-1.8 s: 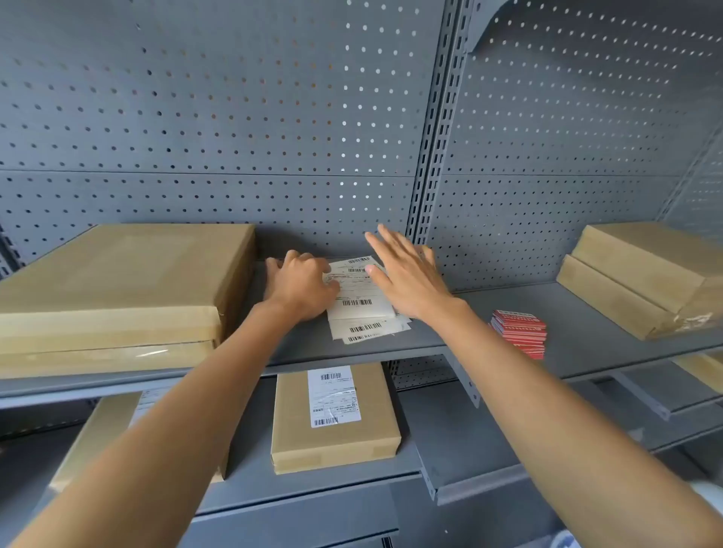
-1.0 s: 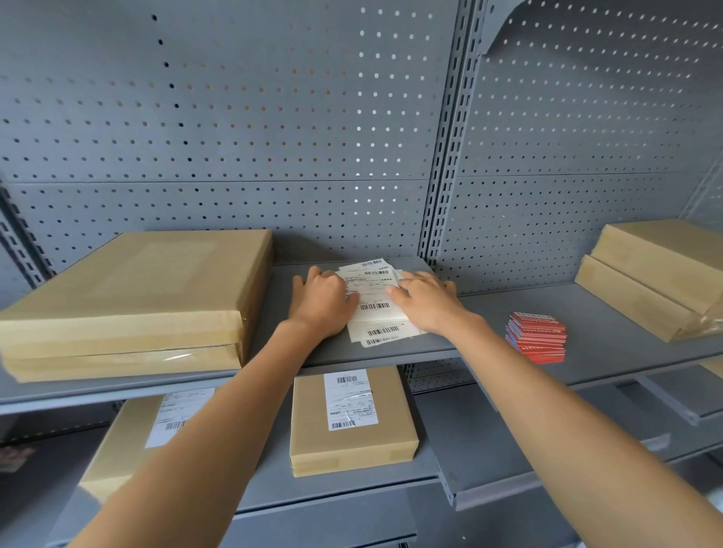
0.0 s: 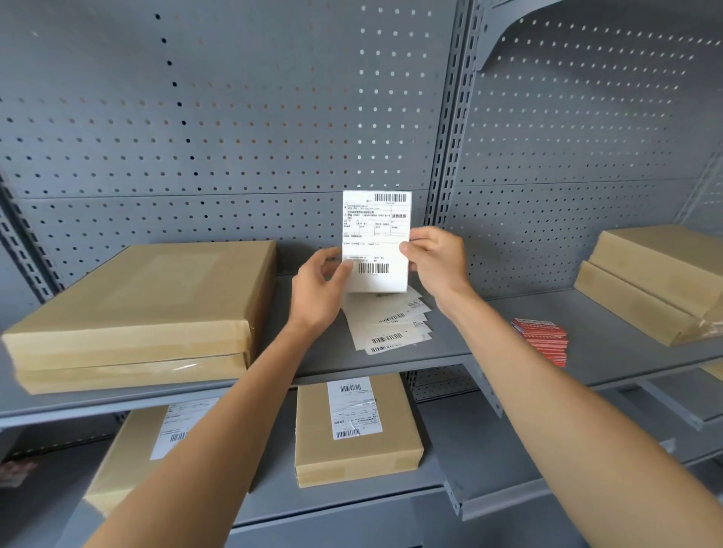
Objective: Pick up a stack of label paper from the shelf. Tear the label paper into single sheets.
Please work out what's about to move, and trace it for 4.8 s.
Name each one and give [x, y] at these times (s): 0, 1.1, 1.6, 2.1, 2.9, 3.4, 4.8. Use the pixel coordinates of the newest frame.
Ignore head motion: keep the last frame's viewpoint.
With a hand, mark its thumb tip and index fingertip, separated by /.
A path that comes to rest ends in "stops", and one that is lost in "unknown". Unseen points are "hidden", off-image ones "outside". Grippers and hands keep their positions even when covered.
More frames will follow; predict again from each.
folded stack of shipping labels: [375, 242] [372, 261] [334, 246] [255, 230] [251, 244] [248, 262] [255, 271]
left hand: [349, 260]/[343, 254] [348, 244]/[352, 249] [353, 189]/[368, 197] [298, 187]/[308, 193] [292, 186]/[295, 197] [297, 212]/[314, 197] [321, 232]/[312, 231]
right hand: [403, 250]/[404, 241] [420, 198]/[417, 190] [438, 163]/[465, 98] [332, 186]/[328, 187] [316, 187]/[313, 192] [313, 224]/[327, 221] [317, 233]/[350, 230]

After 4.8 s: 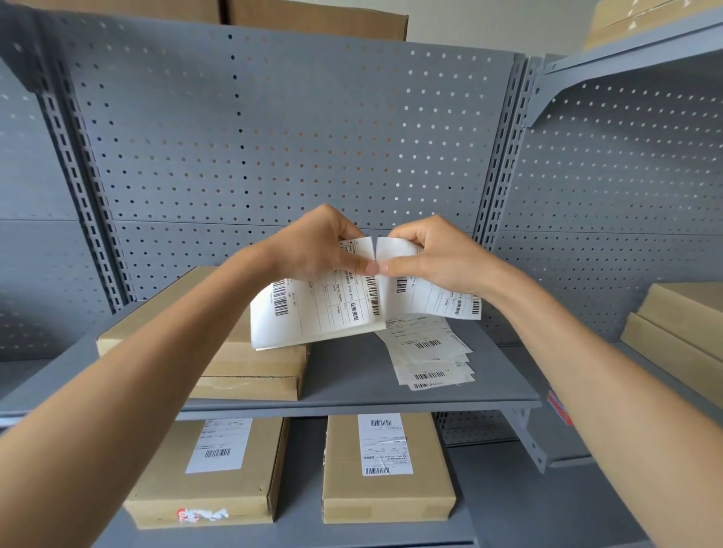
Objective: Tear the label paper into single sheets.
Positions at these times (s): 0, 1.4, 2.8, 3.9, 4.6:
folded stack of shipping labels: [316, 301] [329, 297] [340, 307] [332, 303] [335, 296]
single white shipping label: [429, 288] [448, 288] [453, 275] [444, 272] [463, 269]
left hand: [381, 269]/[371, 267] [382, 273]/[376, 266] [396, 283]/[398, 270] [388, 273]/[394, 261] [385, 254]/[380, 249]
right hand: [377, 270]/[407, 269] [391, 280]/[405, 270] [396, 272]/[410, 267] [400, 271]/[418, 275] [424, 255]/[426, 249]

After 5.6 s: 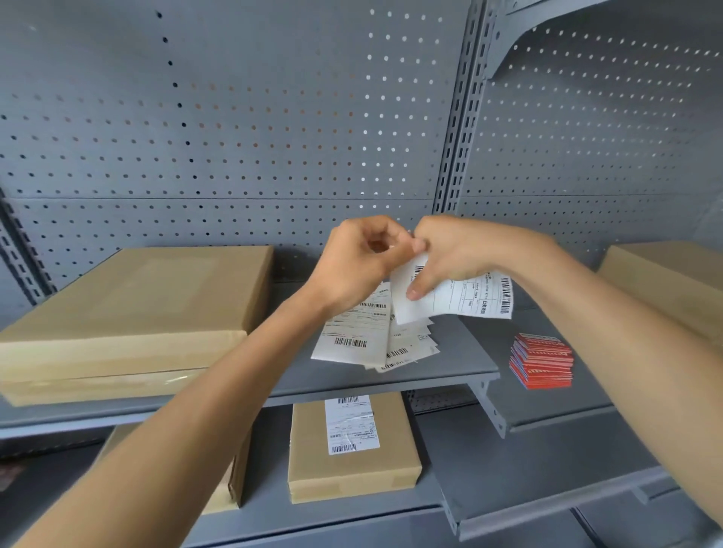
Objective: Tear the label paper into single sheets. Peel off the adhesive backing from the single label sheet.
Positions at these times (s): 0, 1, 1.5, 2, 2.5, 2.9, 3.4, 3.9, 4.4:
single white shipping label: [452, 292] [405, 203] [341, 136] [253, 134] [192, 121] [180, 133] [173, 185] [149, 257] [115, 212]
left hand: [420, 243]/[409, 254] [355, 198]/[350, 206] [286, 175]/[282, 180] [198, 195]/[207, 204] [139, 211]/[149, 219] [128, 211]/[141, 220] [120, 212]/[136, 223] [108, 220]/[116, 228] [106, 223]/[111, 229]
right hand: [406, 300]/[432, 269] [390, 216]/[391, 108] [358, 184]/[364, 156] [283, 175]/[280, 150] [234, 168]/[227, 145] [227, 172]/[218, 149] [194, 174]/[202, 127] [98, 220]/[118, 214] [123, 215]/[113, 227]

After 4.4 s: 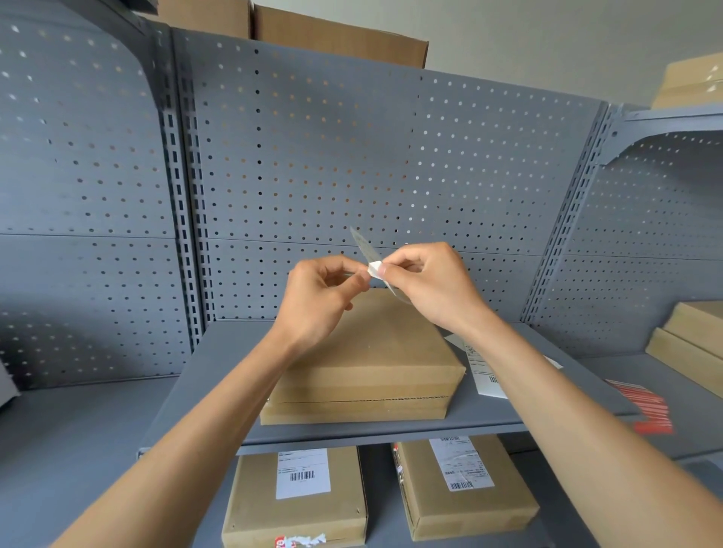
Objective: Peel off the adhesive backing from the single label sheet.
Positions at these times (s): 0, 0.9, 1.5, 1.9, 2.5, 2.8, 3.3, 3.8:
single white shipping label: [377, 264] [391, 255] [399, 246] [401, 240] [402, 236] [405, 227] [421, 226] [401, 237]
translucent label backing paper: hidden [350, 260] [363, 263] [345, 261] [315, 253] [301, 245] [259, 265] [219, 322]
left hand: [364, 272]/[373, 277] [350, 278]/[355, 288] [324, 277]/[329, 285] [293, 272]/[299, 280] [250, 263]/[259, 270] [230, 254]/[241, 259] [195, 240]/[207, 241] [202, 273]/[213, 288]
right hand: [383, 267]/[376, 276] [429, 239]/[419, 248] [443, 226]/[433, 233] [449, 222]/[439, 226] [458, 221]/[448, 223] [466, 216]/[455, 218] [486, 224]/[473, 221] [465, 226]/[454, 228]

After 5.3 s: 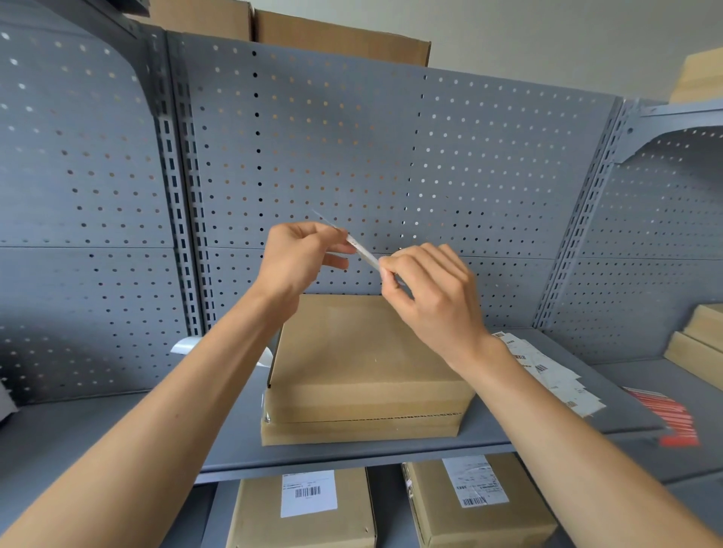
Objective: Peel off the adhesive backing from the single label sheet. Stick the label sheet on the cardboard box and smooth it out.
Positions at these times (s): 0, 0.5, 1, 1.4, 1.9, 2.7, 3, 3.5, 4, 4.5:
single white shipping label: [361, 250] [358, 238] [361, 254] [353, 251] [347, 251] [367, 314] [367, 320] [367, 325] [366, 330] [366, 331]
left hand: [342, 230]/[346, 244] [337, 246]/[339, 257] [330, 258]/[329, 271] [320, 256]/[320, 268] [304, 241]/[307, 261] [331, 302]/[337, 314] [331, 307]/[335, 322] [328, 314]/[322, 332] [332, 320]/[328, 332] [336, 320]/[324, 331]
right hand: [398, 254]/[395, 266] [388, 295]/[385, 283] [397, 242]/[402, 236] [387, 243]/[381, 249] [386, 243]/[385, 263] [398, 307]/[413, 317] [399, 313]/[409, 322] [397, 317]/[411, 327] [398, 323]/[408, 332] [395, 325]/[402, 331]

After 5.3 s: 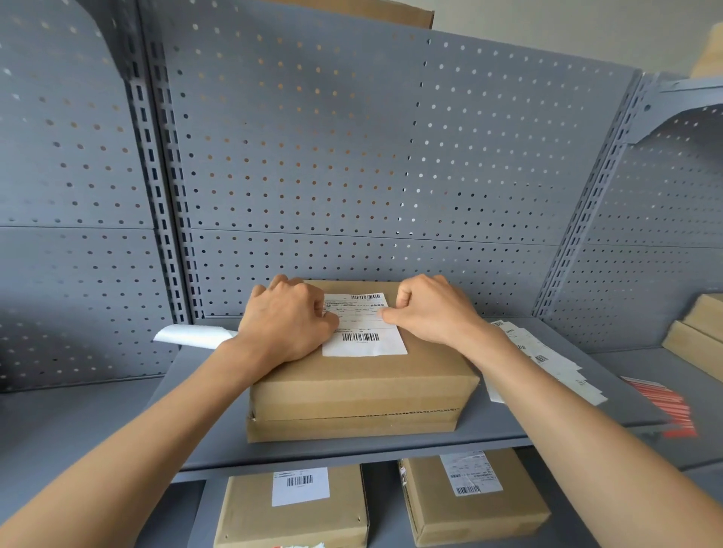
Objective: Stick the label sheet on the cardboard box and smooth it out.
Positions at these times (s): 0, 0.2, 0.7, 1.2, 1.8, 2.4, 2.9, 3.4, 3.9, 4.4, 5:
left hand: [329, 314]/[311, 324] [330, 282]/[310, 298] [355, 278]/[318, 280] [338, 285]/[319, 281] [314, 281]/[320, 284] [356, 297]/[314, 294] [340, 297]/[317, 294] [324, 296]/[314, 307] [342, 286]/[314, 313] [351, 309]/[316, 308] [330, 309]/[316, 320]
right hand: [385, 309]/[406, 315] [379, 271]/[397, 289] [360, 279]/[382, 302] [384, 289]/[382, 305] [400, 299]/[397, 302] [352, 299]/[393, 297] [371, 297]/[393, 294] [385, 295]/[393, 285] [375, 293]/[395, 282] [361, 308]/[391, 295] [381, 307]/[392, 292]

